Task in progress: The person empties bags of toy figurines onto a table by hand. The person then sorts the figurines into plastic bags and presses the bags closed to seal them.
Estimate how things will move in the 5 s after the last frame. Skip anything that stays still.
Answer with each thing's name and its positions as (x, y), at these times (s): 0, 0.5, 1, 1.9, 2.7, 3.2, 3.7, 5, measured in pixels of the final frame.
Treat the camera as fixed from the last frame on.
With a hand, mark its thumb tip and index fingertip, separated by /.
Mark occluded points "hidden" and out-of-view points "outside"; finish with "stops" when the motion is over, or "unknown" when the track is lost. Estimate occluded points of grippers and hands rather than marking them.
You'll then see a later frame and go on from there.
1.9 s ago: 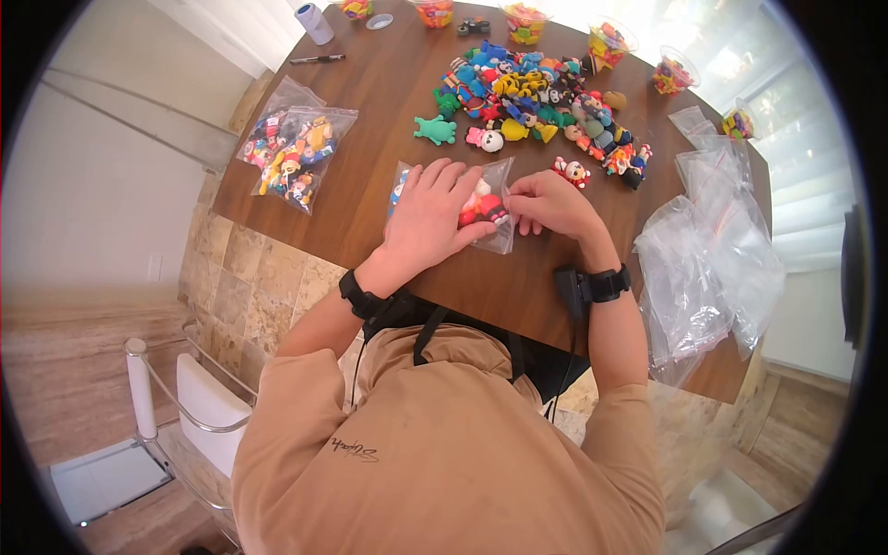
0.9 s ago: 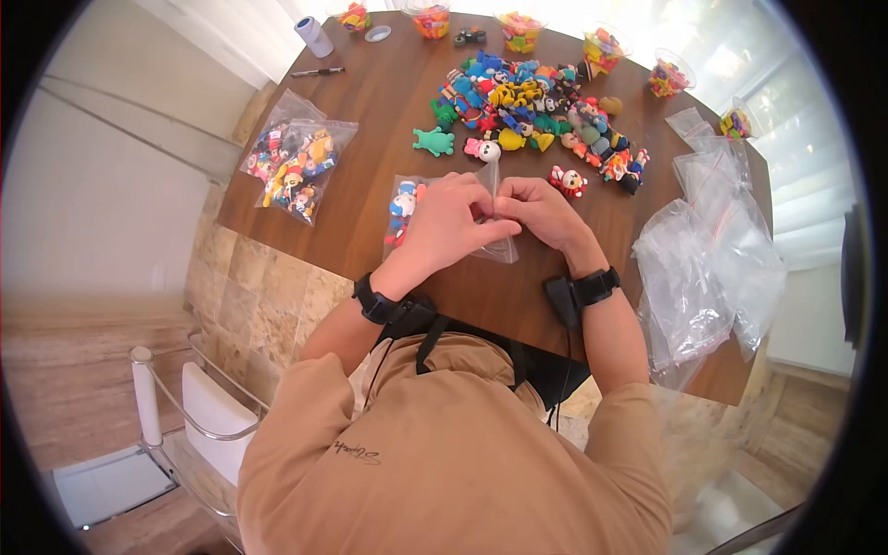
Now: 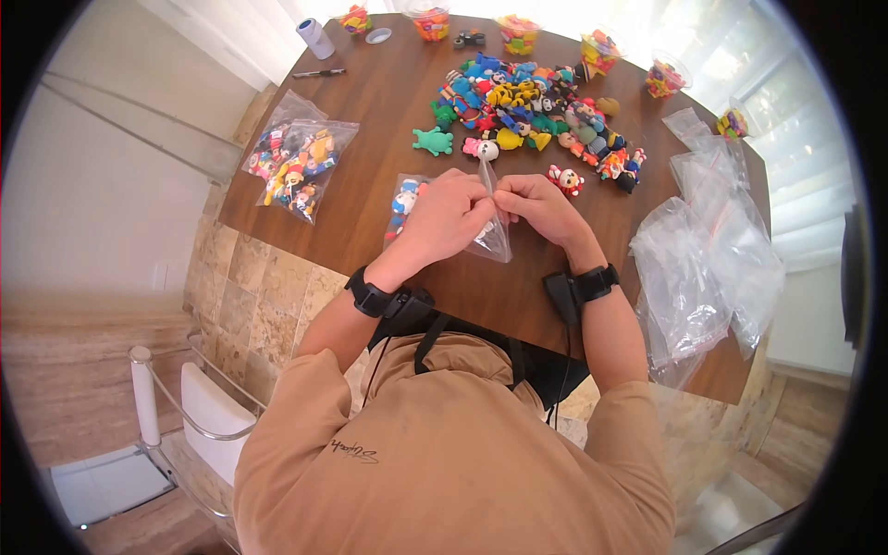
clear zip bag of red, pink and white figurines: (450, 212) (455, 206) (475, 212) (484, 164) (543, 59) (519, 42) hidden (690, 283)
left hand: (486, 201)/(486, 208) (440, 171)/(435, 172) (458, 223)/(424, 188) (468, 155)/(490, 147) outside/(561, 10) outside unknown
right hand: (495, 196)/(502, 215) (512, 183)/(522, 195) (512, 190)/(504, 193) (560, 128)/(539, 133) (591, 106)/(587, 118) (583, 137)/(588, 138) unknown

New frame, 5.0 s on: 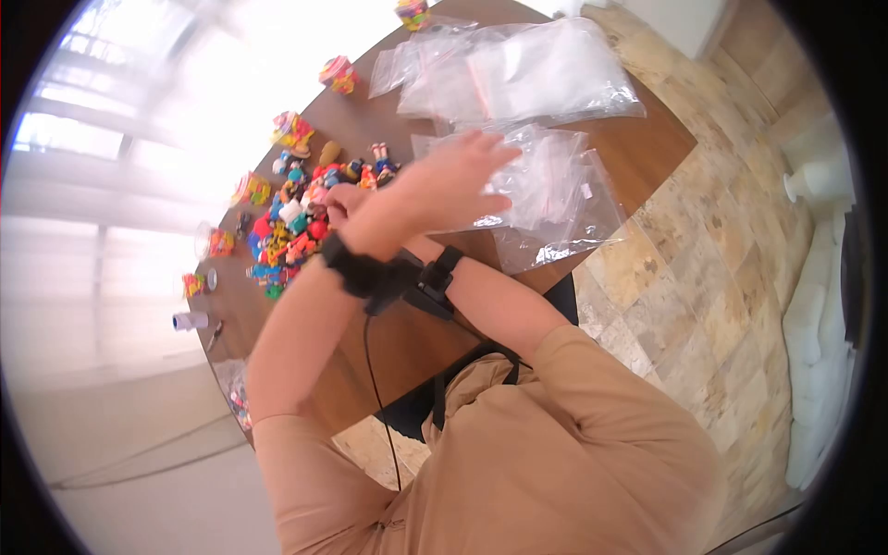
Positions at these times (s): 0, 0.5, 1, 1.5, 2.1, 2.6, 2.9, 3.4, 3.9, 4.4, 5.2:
clear zip bag of yellow, orange and blue figurines: (256, 403) (256, 403) (256, 409) (285, 401) (290, 391) (293, 398) (290, 400) (286, 390) (300, 370) (244, 381) (201, 314)
left hand: (501, 201)/(514, 154) (213, 364)/(199, 355) (273, 393)/(248, 399) (325, 384)/(282, 356) (319, 374)/(281, 350) (324, 358)/(322, 362) (318, 363)/(318, 366) (259, 385)/(264, 382) (317, 369)/(309, 370) (249, 367)/(251, 349) (178, 266)/(180, 261)
right hand: (327, 213)/(329, 220) (327, 211)/(328, 207) (338, 206)/(338, 200) (326, 332)/(329, 322) (330, 342)/(338, 346) (333, 356)/(340, 353) (328, 360)/(337, 358) (320, 319)/(331, 314) (319, 327)/(321, 325) (241, 319)/(246, 322) (301, 317)/(294, 291)

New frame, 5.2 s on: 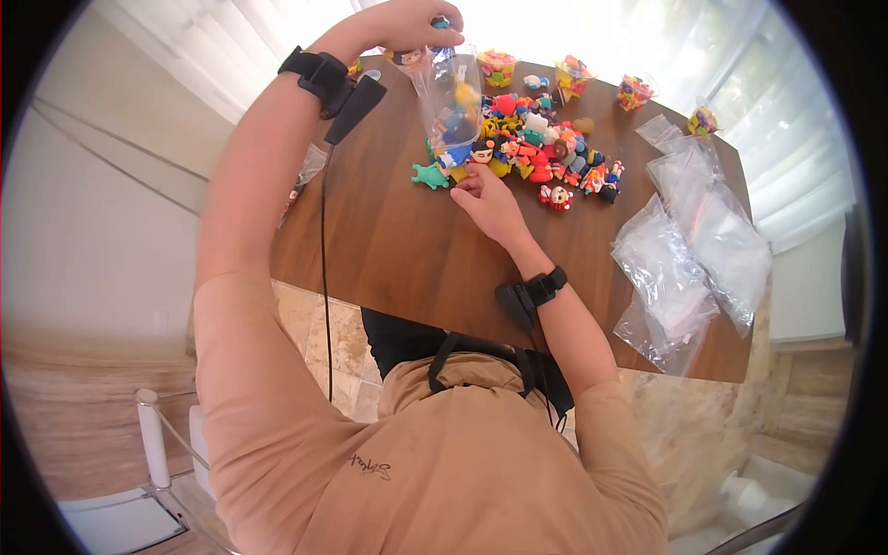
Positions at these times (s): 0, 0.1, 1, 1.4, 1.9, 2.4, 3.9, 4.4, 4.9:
clear zip bag of yellow, orange and blue figurines: (447, 94) (443, 93) (467, 89) (474, 89) (490, 82) (508, 102) (699, 190) (679, 268) hidden
clear zip bag of red, black and pink figurines: (305, 173) (305, 173) (305, 173) (305, 173) (305, 173) hidden hidden hidden (284, 179)
left hand: (453, 40)/(448, 38) (453, 42)/(445, 44) (482, 50)/(471, 46) (483, 40)/(475, 46) (481, 39)/(485, 32) (497, 111)/(488, 95) (665, 130)/(661, 143) (609, 133)/(603, 122) (289, 162)/(268, 158)

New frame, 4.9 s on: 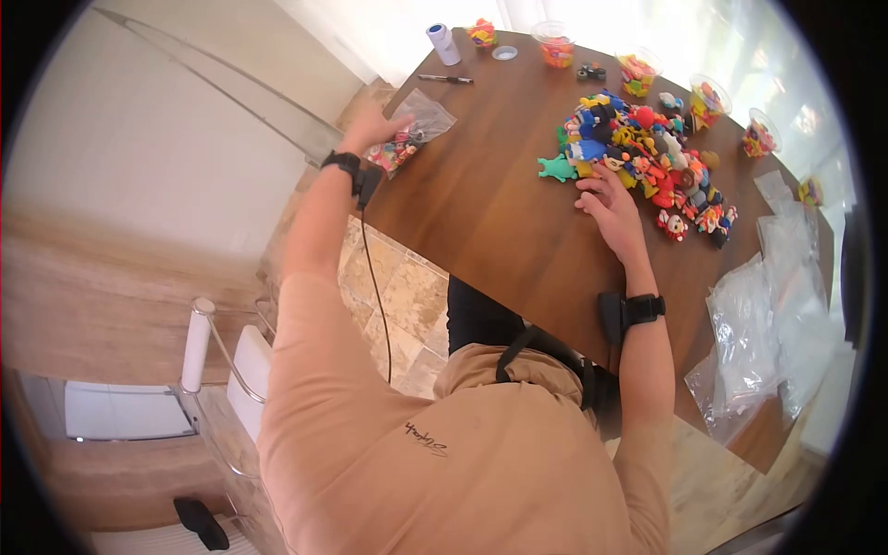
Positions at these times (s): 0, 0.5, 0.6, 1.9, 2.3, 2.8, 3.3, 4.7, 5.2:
clear zip bag of red, black and pink figurines: (407, 133) (480, 171) (497, 183) (507, 229) (495, 232) (501, 230) (507, 231) (515, 232) (528, 226)
left hand: (411, 117)/(388, 109) (478, 198)/(451, 151) (492, 216)/(468, 159) (563, 255)/(539, 233) (556, 249)/(537, 246) (548, 227)/(541, 234) (562, 246)/(540, 242) (554, 219)/(546, 224) (520, 187)/(523, 202)
right hand: (584, 196)/(592, 167) (568, 200)/(565, 191) (559, 204)/(558, 197) (548, 222)/(554, 236) (552, 225)/(555, 242) (558, 219)/(559, 236) (557, 228)/(555, 238) (560, 231)/(560, 237) (582, 219)/(583, 226)

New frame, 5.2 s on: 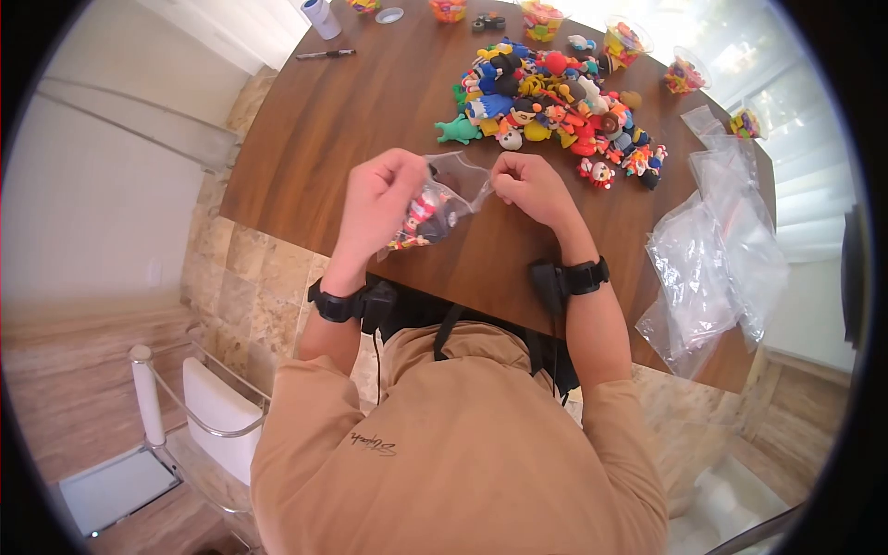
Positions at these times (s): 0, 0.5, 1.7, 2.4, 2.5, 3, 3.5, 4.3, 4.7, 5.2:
clear zip bag of red, black and pink figurines: (436, 203) (437, 210) (546, 43) (549, 28) (546, 28) (527, 38) (522, 2) (431, 123) (446, 120) (357, 161)
round red figurine with white face: hidden hidden outside outside outside (545, 58) (538, 53) (390, 65) stops
red figurine with black hair: hidden hidden hidden hidden hidden hidden (523, 83) (514, 94) (506, 94) (518, 124)
left hand: (419, 163)/(425, 180) (415, 205)/(395, 186) (545, 10)/(526, 4) outside outside outside outside (388, 90)/(414, 102) (411, 90)/(436, 101) (305, 139)/(319, 144)
right hand: (496, 183)/(497, 189) (462, 197)/(463, 199) (584, 86)/(569, 75) (563, 98)/(552, 92) (556, 98)/(546, 93) (526, 107)/(554, 84) (520, 108)/(555, 78) (509, 120)/(538, 86) (505, 124)/(527, 85) (507, 122)/(516, 98)

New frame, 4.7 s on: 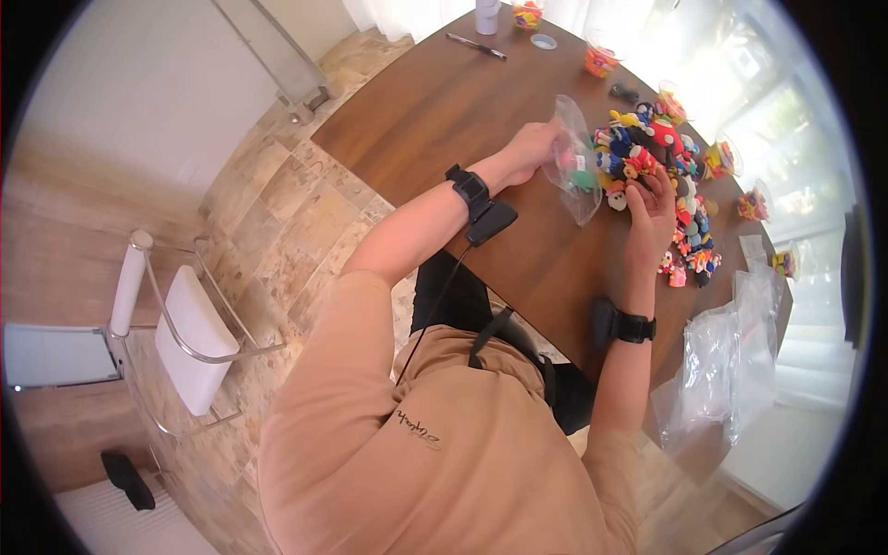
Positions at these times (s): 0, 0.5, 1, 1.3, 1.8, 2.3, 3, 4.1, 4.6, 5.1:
clear zip bag of red, black and pink figurines: (573, 160) (482, 155) (465, 176) (471, 185) stops
red figurine with black hair: (638, 165) (634, 193) (630, 199) (611, 207) (598, 213) (605, 217) (606, 219) hidden (606, 216) (607, 216)
left hand: (558, 120)/(571, 140) (448, 111)/(455, 122) (488, 199)/(500, 161) (501, 217)/(505, 173) (505, 221)/(502, 169) (502, 204)/(489, 150) (494, 183)/(485, 142) (494, 185)/(483, 142) unknown
right hand: (630, 189)/(655, 166) (629, 187)/(641, 171) (629, 192)/(630, 185) (616, 203)/(617, 196) (598, 216)/(599, 211) stops

